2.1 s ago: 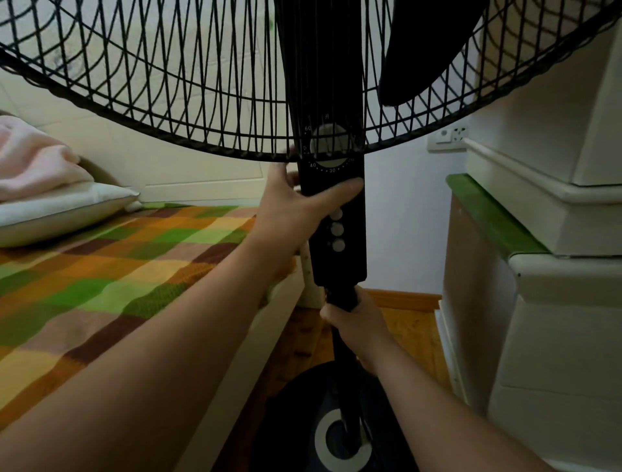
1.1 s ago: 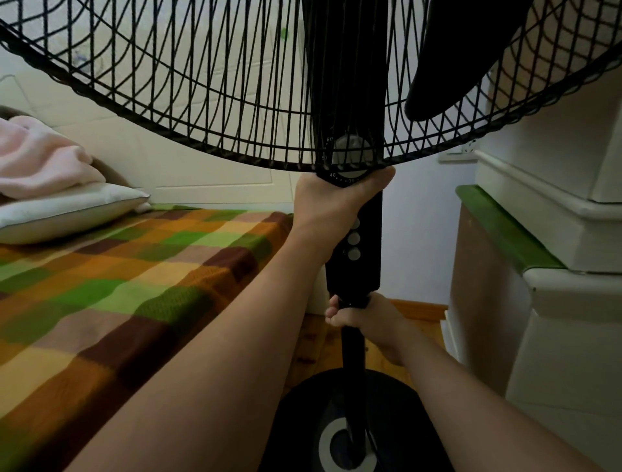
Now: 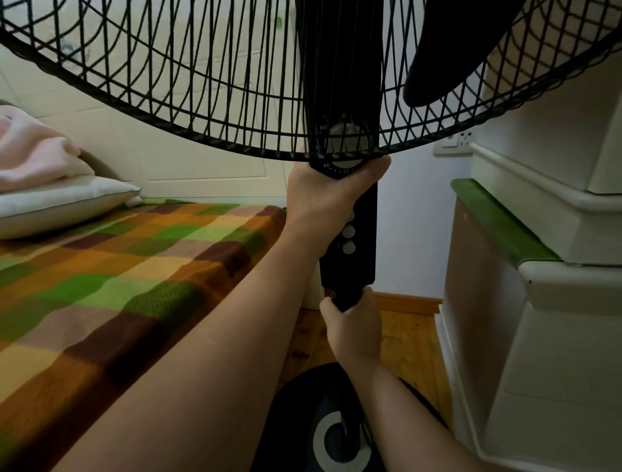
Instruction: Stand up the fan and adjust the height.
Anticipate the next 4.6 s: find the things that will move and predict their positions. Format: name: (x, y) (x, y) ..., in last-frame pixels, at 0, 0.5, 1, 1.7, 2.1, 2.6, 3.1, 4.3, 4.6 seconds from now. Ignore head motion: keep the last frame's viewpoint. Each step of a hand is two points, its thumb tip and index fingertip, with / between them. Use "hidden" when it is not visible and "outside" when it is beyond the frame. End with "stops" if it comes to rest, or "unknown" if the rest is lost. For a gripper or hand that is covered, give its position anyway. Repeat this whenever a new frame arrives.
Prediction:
right hand: (325, 300)/(333, 297) (324, 317)/(322, 308) (328, 302)/(335, 294) (328, 313)/(342, 314) (322, 303)/(334, 305) (328, 312)/(349, 311) (319, 307)/(330, 300) (324, 316)/(329, 311) (329, 314)/(349, 312)

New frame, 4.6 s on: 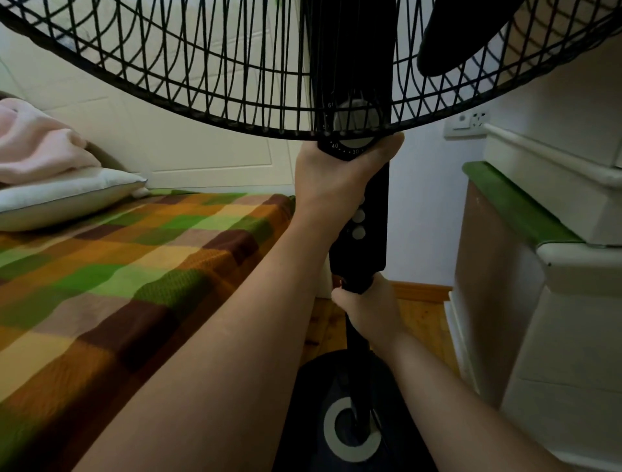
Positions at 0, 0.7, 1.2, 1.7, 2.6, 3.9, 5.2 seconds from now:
black pedestal fan: (356, 122) (355, 121) (355, 121) (354, 122) (355, 123) (358, 117) (351, 78)
black power cord with plug: hidden hidden hidden hidden (387, 433) (460, 256) (407, 312)
left hand: (398, 138)/(373, 137) (395, 141)/(364, 136) (398, 140)/(360, 132) (398, 139)/(369, 133) (398, 142)/(370, 135) (384, 173)/(362, 179) (329, 151)/(344, 159)
right hand: (339, 300)/(359, 298) (336, 302)/(347, 300) (336, 295)/(352, 296) (337, 298)/(352, 295) (369, 257)/(354, 260) (437, 232)/(442, 208) (339, 159)/(347, 173)

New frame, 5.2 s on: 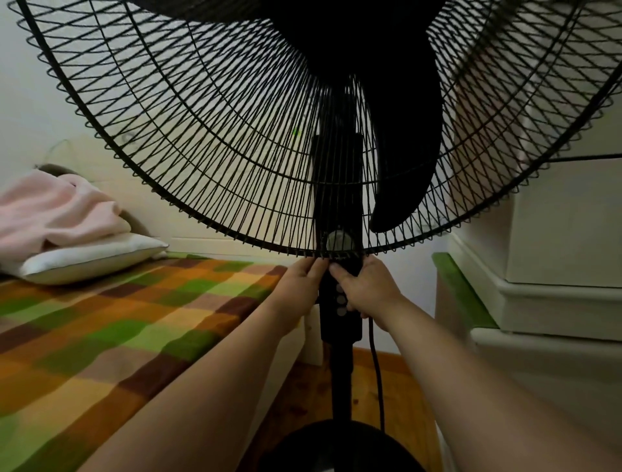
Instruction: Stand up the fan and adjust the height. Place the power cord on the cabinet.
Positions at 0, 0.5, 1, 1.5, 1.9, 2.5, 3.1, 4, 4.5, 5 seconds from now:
black pedestal fan: (338, 219) (336, 218) (335, 219) (334, 220) (261, 189) stops
black power cord with plug: (377, 370) (377, 370) (377, 370) (377, 370) (398, 382) (435, 425) (535, 407) outside outside outside
left hand: (323, 256)/(333, 261) (325, 256)/(335, 262) (323, 256)/(335, 265) (321, 255)/(334, 260) (322, 305)/(319, 295) (415, 389)/(416, 351) (427, 344)/(404, 311) (519, 342)/(516, 348) outside outside
right hand: (330, 262)/(335, 270) (329, 261)/(330, 266) (330, 260)/(336, 265) (329, 259)/(340, 260) (383, 301)/(389, 285) (404, 380)/(404, 372) (492, 341)/(479, 344) outside/(594, 362) outside unknown

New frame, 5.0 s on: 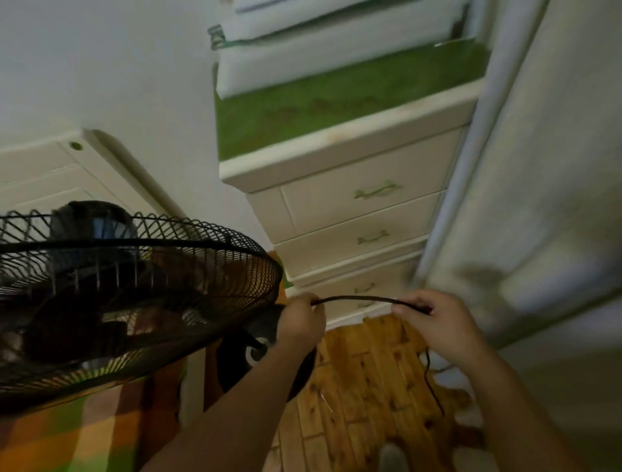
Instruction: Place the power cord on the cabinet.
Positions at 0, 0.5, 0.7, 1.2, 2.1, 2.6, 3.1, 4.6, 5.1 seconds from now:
black power cord with plug: (389, 301) (405, 237) (379, 205) (395, 92) outside outside (306, 28) (320, 69) (321, 76)
left hand: (317, 302)/(319, 304) (357, 227)/(369, 237) (290, 195)/(307, 188) (373, 98)/(370, 111) outside (269, 3)/(287, 17) (318, 70)/(304, 62) (327, 85)/(300, 64) (317, 86)/(299, 73)
right hand: (395, 306)/(396, 310) (413, 246)/(415, 241) (450, 236)/(450, 229) (422, 84)/(418, 87) (401, 16)/(396, 14) outside (377, 10)/(374, 17) (397, 48)/(401, 42) (355, 77)/(368, 63)

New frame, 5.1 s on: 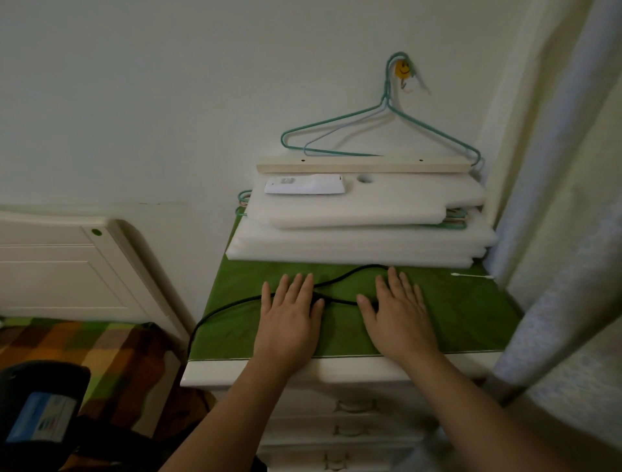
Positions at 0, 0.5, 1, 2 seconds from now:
black power cord with plug: (326, 283) (323, 283) (322, 285) (303, 304)
left hand: (319, 296)/(307, 268) (324, 304)/(314, 273) (321, 303)/(313, 276) (321, 420)/(311, 357)
right hand: (361, 292)/(380, 270) (367, 292)/(387, 271) (359, 330)/(390, 301) (336, 397)/(369, 346)

